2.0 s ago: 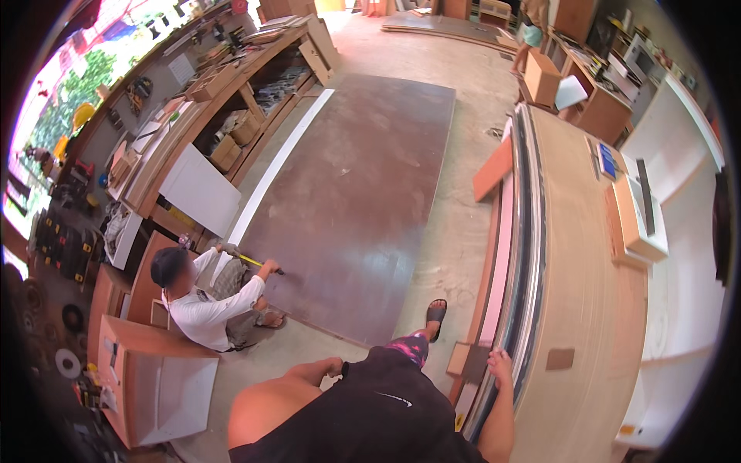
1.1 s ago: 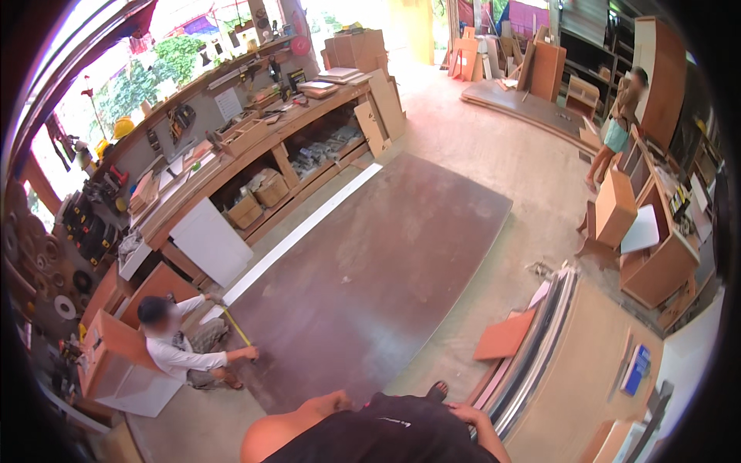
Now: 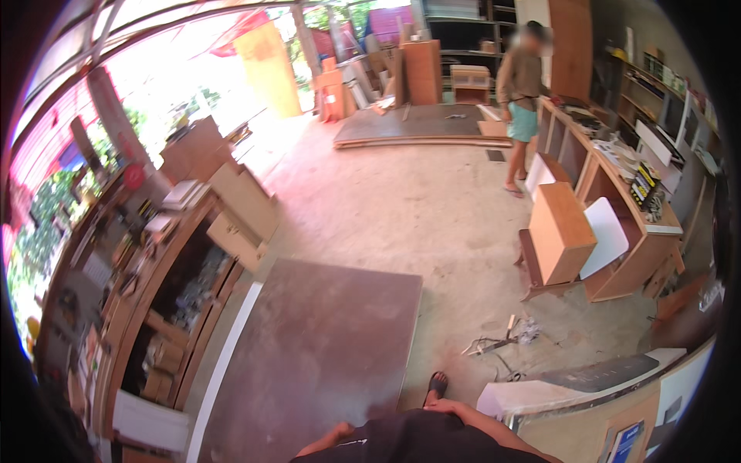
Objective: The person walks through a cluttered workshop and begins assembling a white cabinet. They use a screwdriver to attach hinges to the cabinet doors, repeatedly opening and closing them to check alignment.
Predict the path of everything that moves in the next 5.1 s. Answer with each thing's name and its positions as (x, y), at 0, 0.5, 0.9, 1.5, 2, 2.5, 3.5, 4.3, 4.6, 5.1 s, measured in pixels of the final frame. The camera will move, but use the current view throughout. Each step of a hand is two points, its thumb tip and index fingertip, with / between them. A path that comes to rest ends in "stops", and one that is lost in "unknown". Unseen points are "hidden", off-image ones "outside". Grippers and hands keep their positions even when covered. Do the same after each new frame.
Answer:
left hand: (361, 432)/(354, 434) (386, 317)/(381, 325) (402, 269)/(396, 270) (406, 190)/(403, 196) (392, 145)/(392, 150) (362, 128)/(361, 132) (306, 135)/(307, 136) (294, 122)/(294, 123) (287, 118)/(288, 120) (290, 107)/(290, 109)
right hand: (423, 409)/(424, 411) (488, 322)/(492, 331) (484, 254)/(486, 261) (474, 202)/(478, 210) (441, 146)/(444, 152) (427, 150)/(431, 155) (343, 125)/(347, 127) (316, 106)/(318, 108) (325, 111)/(326, 111) (314, 104)/(316, 106)

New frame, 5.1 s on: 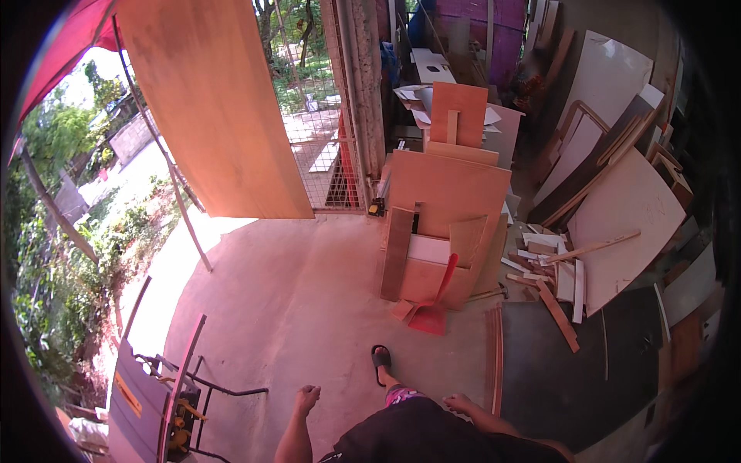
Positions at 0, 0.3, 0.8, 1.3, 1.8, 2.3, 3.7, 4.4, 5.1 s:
left hand: (318, 388)/(317, 391) (311, 381)/(311, 387) (297, 291)/(296, 295) (400, 93)/(398, 83) (425, 90)/(423, 89) (442, 90)/(438, 85) (441, 68)/(435, 66) (442, 71)/(438, 72) (435, 71)/(431, 69)
right hand: (442, 399)/(447, 403) (419, 333)/(426, 335) (363, 258)/(369, 265) (377, 226)/(373, 236) (392, 251)/(388, 260) (395, 204)/(394, 213) (355, 226)/(352, 235) (366, 201)/(365, 209) (345, 240)/(336, 247)

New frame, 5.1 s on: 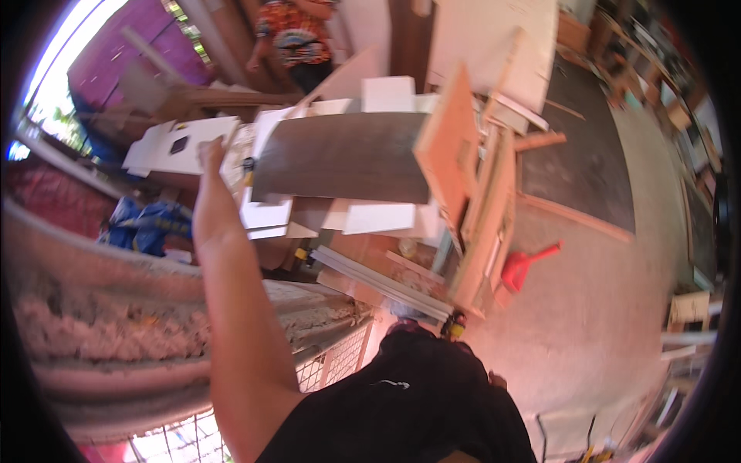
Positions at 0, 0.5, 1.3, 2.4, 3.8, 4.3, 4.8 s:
yellow and black screwdriver: (182, 125) (182, 125) (182, 125) (254, 87) (645, 335) (672, 307) hidden
left hand: (223, 139)/(211, 144) (235, 133)/(219, 141) (235, 120)/(237, 127) (217, 80)/(235, 68) (638, 338)/(634, 333) (666, 305)/(663, 302) (688, 255)/(684, 254)
right hand: (489, 370)/(487, 380) (508, 350)/(506, 354) (500, 364)/(505, 364) (489, 371)/(490, 375) (642, 344)/(635, 350) (662, 337)/(656, 339) (660, 334)/(655, 339)

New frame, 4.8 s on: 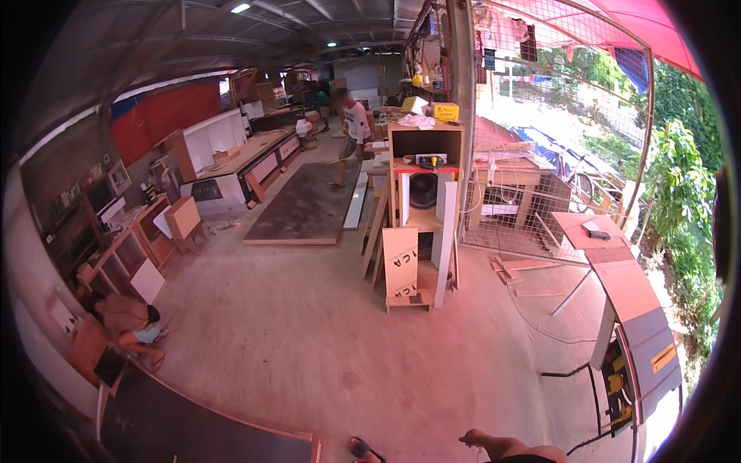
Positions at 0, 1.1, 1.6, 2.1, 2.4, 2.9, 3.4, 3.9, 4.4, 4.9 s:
yellow and black screwdriver: hidden hidden (194, 263) (191, 236) (201, 209) (215, 177) (229, 157) (242, 153) (266, 151) (276, 151)
left hand: outside (231, 315)/(231, 320) (201, 269)/(202, 271) (196, 243)/(197, 243) (192, 233)/(192, 234) (215, 185)/(215, 187) (231, 163)/(230, 163) (243, 158)/(243, 158) (271, 155)/(270, 157) (279, 154)/(278, 156)
right hand: (456, 440)/(464, 445) (293, 278)/(298, 282) (253, 247)/(258, 250) (241, 226)/(243, 228) (228, 201)/(230, 204) (242, 204)/(242, 206) (263, 170)/(263, 172) (278, 170)/(279, 172) (291, 156)/(291, 158) (304, 146)/(304, 147)

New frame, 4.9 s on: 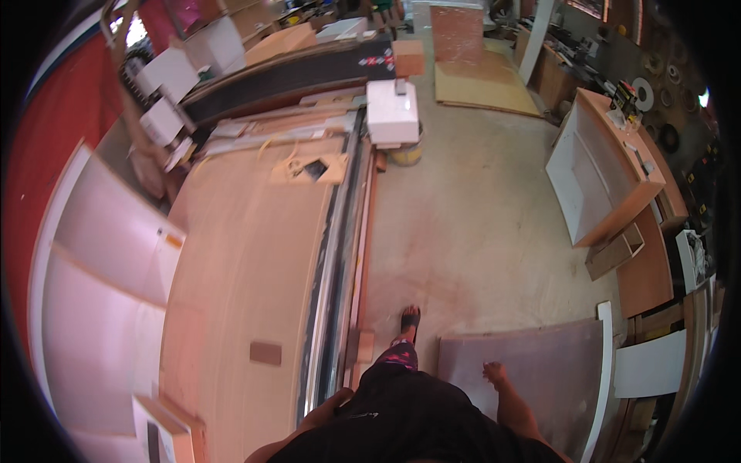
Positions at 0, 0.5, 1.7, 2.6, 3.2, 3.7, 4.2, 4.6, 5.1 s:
yellow and black screwdriver: (344, 402) (400, 205) (442, 78) (395, 60) (391, 49) (382, 40) (371, 27) (375, 34) (371, 36)
left hand: (360, 396)/(356, 395) (414, 207)/(407, 210) (446, 78)/(444, 80) (400, 59)/(398, 62) (393, 47)/(391, 50) (384, 39)/(384, 41) (374, 26)/(374, 28) (377, 33)/(377, 35) (373, 34)/(373, 36)
right hand: (484, 363)/(483, 368) (483, 297)/(484, 305) (502, 121)/(500, 124) (448, 61)/(450, 63) (426, 45)/(428, 47) (409, 31)/(411, 33) (410, 36)/(410, 37) (387, 20)/(388, 21) (364, 21)/(361, 21)

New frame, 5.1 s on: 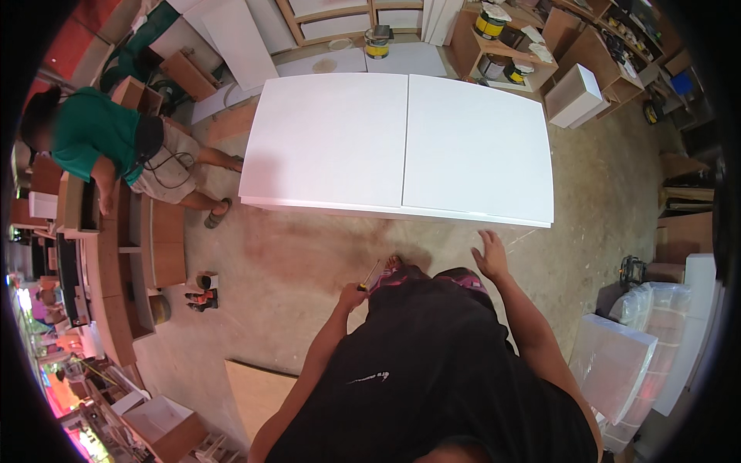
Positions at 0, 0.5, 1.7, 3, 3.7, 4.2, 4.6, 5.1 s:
yellow and black screwdriver: (365, 284) (350, 302) (425, 277) (399, 226) (400, 226) (407, 222) (404, 228) (520, 203)
white cabinet door: (477, 146) (477, 146) (477, 146) (477, 146) (477, 146) (466, 141) (465, 134) (545, 105)
left hand: (368, 295)/(363, 292) (356, 310)/(353, 309) (430, 291)/(423, 288) (414, 227)/(412, 221) (416, 223)/(408, 219) (419, 216)/(410, 212) (422, 226)/(419, 211) (541, 225)/(560, 189)
right hand: (475, 251)/(482, 231) (439, 245)/(439, 212) (541, 238)/(537, 239) (424, 95)/(427, 83) (402, 86)/(410, 80) (400, 79)/(413, 81) (409, 60)/(424, 60) outside

